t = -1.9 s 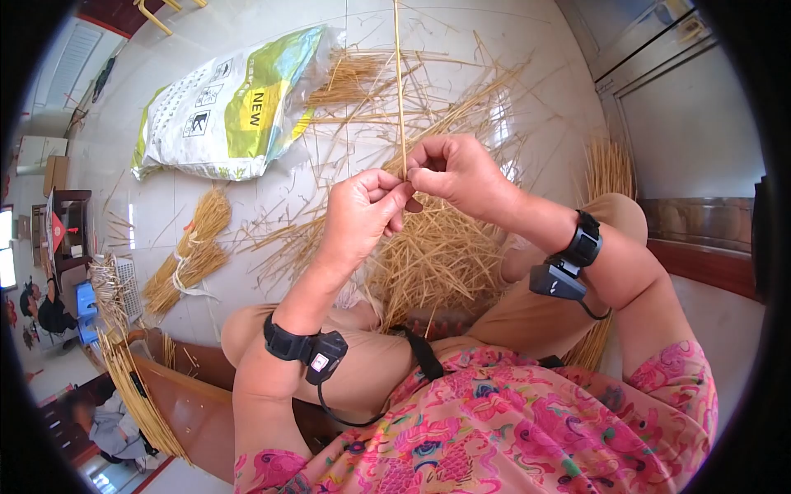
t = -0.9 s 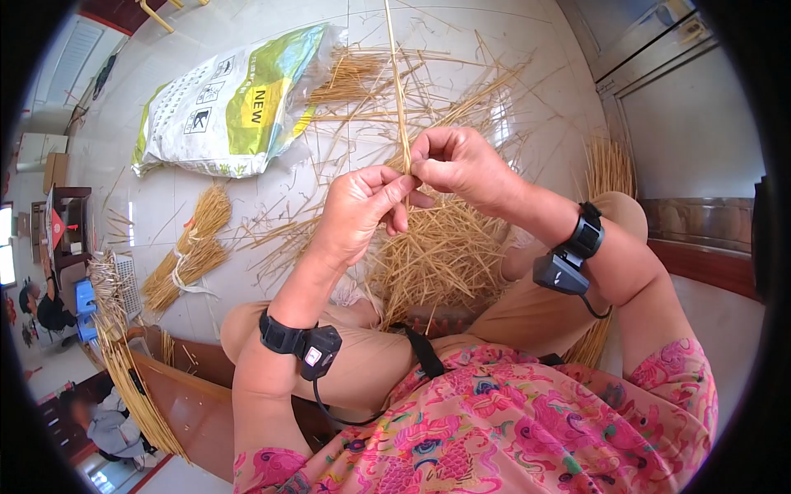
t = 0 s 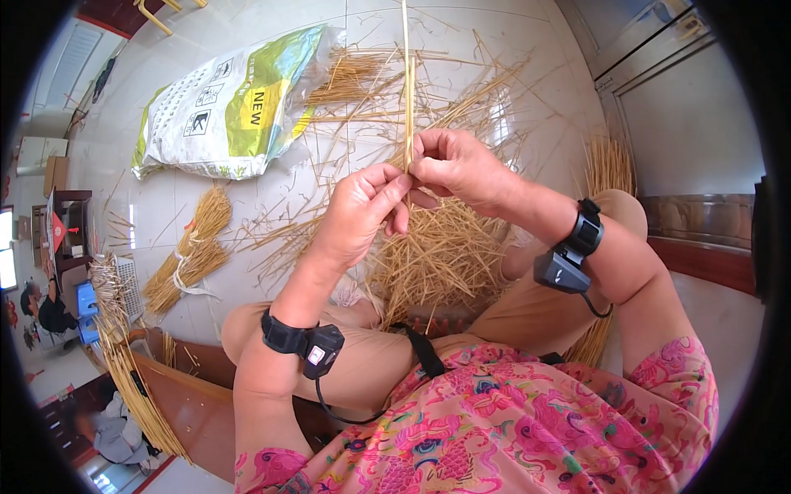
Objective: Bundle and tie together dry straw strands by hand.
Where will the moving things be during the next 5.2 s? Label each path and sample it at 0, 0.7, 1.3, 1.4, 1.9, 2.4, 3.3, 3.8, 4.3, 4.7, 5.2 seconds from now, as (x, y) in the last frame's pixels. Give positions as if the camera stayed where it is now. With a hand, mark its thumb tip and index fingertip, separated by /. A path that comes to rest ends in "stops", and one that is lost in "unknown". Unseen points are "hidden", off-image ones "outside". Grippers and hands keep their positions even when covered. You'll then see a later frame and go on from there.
long dry straw stalk: (409, 123) (409, 124) (400, 128) (406, 128) (473, 86) (467, 95) (439, 106) (409, 111) (400, 121) (404, 122) (407, 124)
left hand: (409, 182)/(414, 187) (407, 179)/(411, 187) (408, 184)/(419, 190) (412, 189)/(421, 197) (385, 203)/(385, 205) (354, 224)/(352, 227) (396, 220)/(391, 212) (411, 180)/(415, 181) (405, 173)/(409, 178) (403, 176)/(406, 182) (397, 179)/(397, 175)
right hand: (411, 170)/(414, 174) (412, 168)/(418, 172) (417, 154)/(418, 158) (427, 126)/(428, 132) (557, 16)/(554, 15) (556, 21)/(549, 21) (443, 78)/(442, 89) (405, 151)/(410, 160) (407, 153)/(411, 165) (407, 153)/(412, 160) (411, 162)/(414, 166)

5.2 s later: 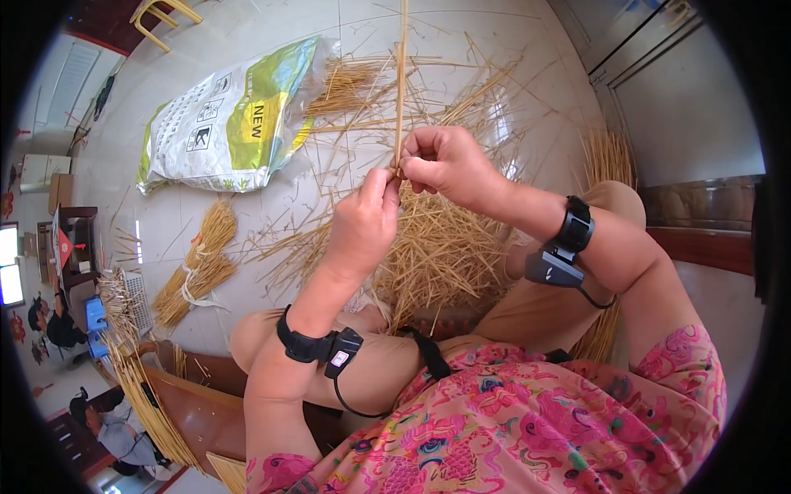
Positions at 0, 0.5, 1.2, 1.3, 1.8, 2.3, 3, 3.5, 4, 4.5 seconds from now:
long dry straw stalk: (399, 130) (397, 131) (400, 131) (400, 131) (404, 135) (403, 144) (402, 147) (398, 146) (401, 146) (367, 144)
left hand: (393, 183)/(392, 180) (394, 181)/(397, 181) (401, 183)/(406, 184) (398, 183)/(407, 184) (403, 187)/(417, 191) (400, 181)/(415, 194) (399, 184)/(417, 198) (402, 183)/(418, 203) (407, 183)/(428, 204) (375, 166)/(397, 182)
right hand: (404, 166)/(408, 170) (402, 165)/(403, 168) (407, 167)/(411, 168) (406, 169)/(411, 168) (408, 167)/(410, 168) (406, 167)/(408, 166) (408, 168)/(410, 168) (409, 168)/(409, 168) (411, 171)/(414, 174) (475, 167)/(475, 159)

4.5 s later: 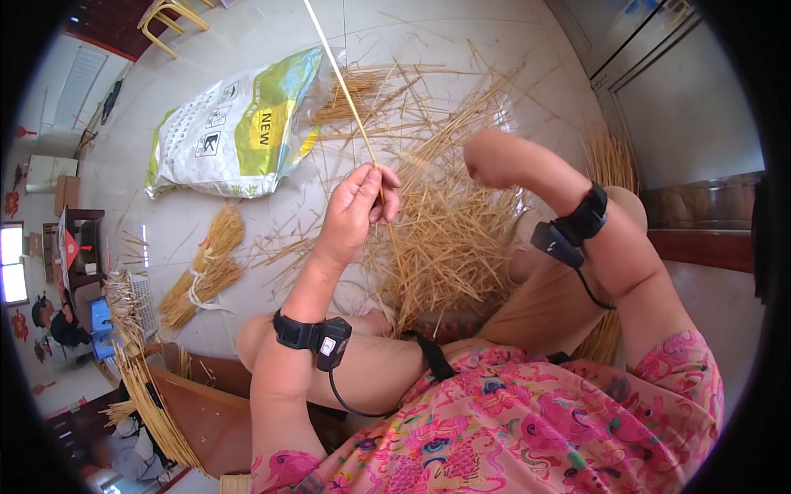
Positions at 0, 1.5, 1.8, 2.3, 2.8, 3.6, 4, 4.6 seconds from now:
long dry straw stalk: (368, 148) (455, 89) (427, 113) (407, 137) stops
left hand: (376, 169)/(397, 185) (373, 168)/(372, 157) (370, 169)/(368, 159) (377, 167)/(374, 160) (380, 167)/(378, 159) (387, 169)/(385, 162) (386, 168)/(383, 166) (389, 171)/(386, 170)
right hand: (475, 171)/(475, 164) (402, 145)/(393, 139) (409, 130)/(397, 129) (393, 158)/(391, 161) (396, 155)/(394, 160) (400, 157)/(398, 157) (395, 161)/(393, 158) (401, 162)/(398, 162)

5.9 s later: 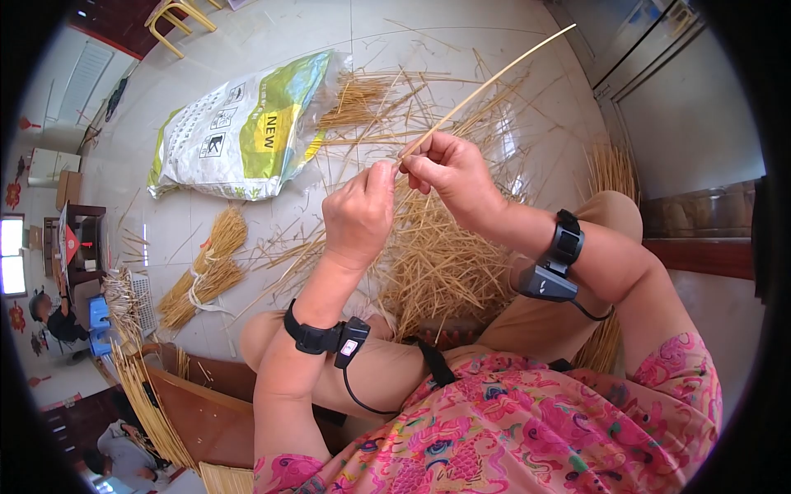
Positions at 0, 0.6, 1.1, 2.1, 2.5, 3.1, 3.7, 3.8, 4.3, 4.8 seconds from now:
long dry straw stalk: (420, 142) (422, 143) (420, 143) (421, 144) (421, 142) (425, 144) (419, 134) (412, 132) (378, 130) (378, 128)
left hand: (391, 174)/(388, 175) (393, 176)/(389, 172) (392, 174)/(388, 172) (390, 177)/(388, 176) (391, 176)/(387, 172) (396, 176)/(393, 176) (374, 178)/(369, 179) (361, 177)/(356, 178) (308, 177)/(305, 178) (325, 172)/(324, 169)
right hand: (409, 161)/(407, 162) (411, 162)/(410, 162) (410, 163)/(408, 164) (407, 158)/(409, 166) (410, 159)/(409, 167) (415, 161)/(410, 159) (470, 94)/(461, 94) (500, 63)/(495, 67) (571, 46)/(565, 45) (435, 198)/(431, 188)

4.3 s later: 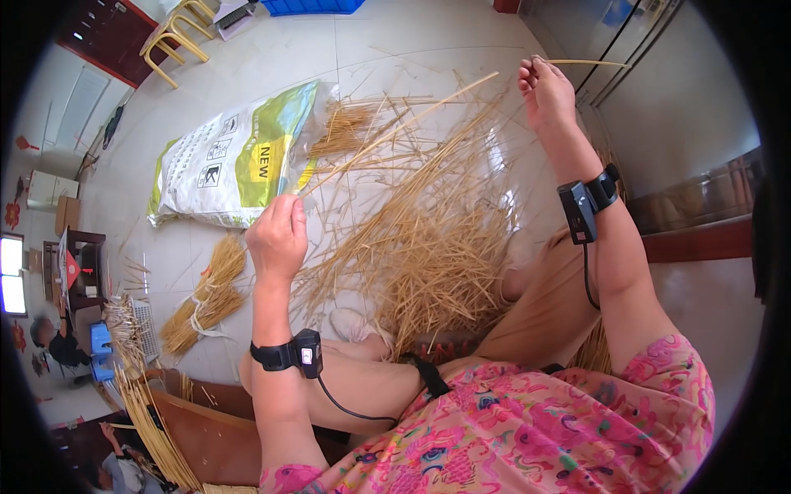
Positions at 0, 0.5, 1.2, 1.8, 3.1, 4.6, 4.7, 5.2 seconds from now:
long dry straw stalk: (358, 157) (358, 155) (402, 175) (396, 178) (399, 166) hidden hidden hidden
left hand: (298, 203)/(295, 204) (313, 198)/(312, 196) (369, 198)/(369, 188) (370, 201)/(367, 196) (398, 211)/(405, 231) (373, 258)/(369, 253) (372, 257)/(368, 253) (357, 262)/(353, 261)
right hand: (535, 58)/(530, 58) (415, 216)/(411, 207) (395, 185)/(389, 185) (388, 190)/(383, 190) (388, 192)/(387, 196) (607, 413)/(609, 412) (613, 401)/(613, 405) (648, 224)/(633, 222)

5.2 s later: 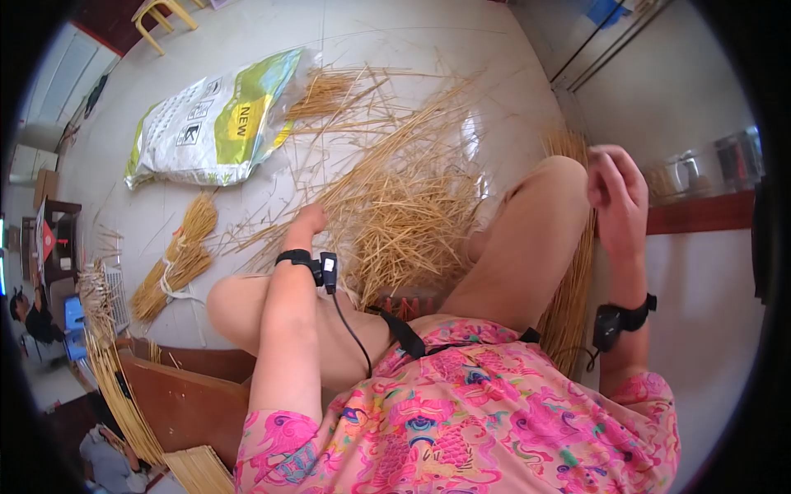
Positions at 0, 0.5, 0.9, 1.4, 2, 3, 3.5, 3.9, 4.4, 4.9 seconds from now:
dry straw stalk with loose husk: hidden hidden hidden hidden hidden (332, 73) (335, 53) (362, 100) (359, 117) (360, 122)
left hand: (326, 216)/(322, 216) (325, 218)/(324, 217) (337, 201)/(333, 198) (331, 195)/(331, 192) (332, 202)/(332, 197) (292, 162)/(286, 160) (325, 144)/(325, 145) (344, 176)/(357, 176) (354, 182)/(363, 186) (360, 190)/(364, 191)
right hand: (604, 155)/(589, 154) (387, 140)/(386, 132) (396, 144)/(399, 135) (402, 165)/(407, 156) (395, 163)/(401, 152) (367, 138)/(373, 130) (332, 97)/(330, 107) (358, 84)/(357, 104) (353, 93)/(354, 114) (350, 102)/(355, 118)

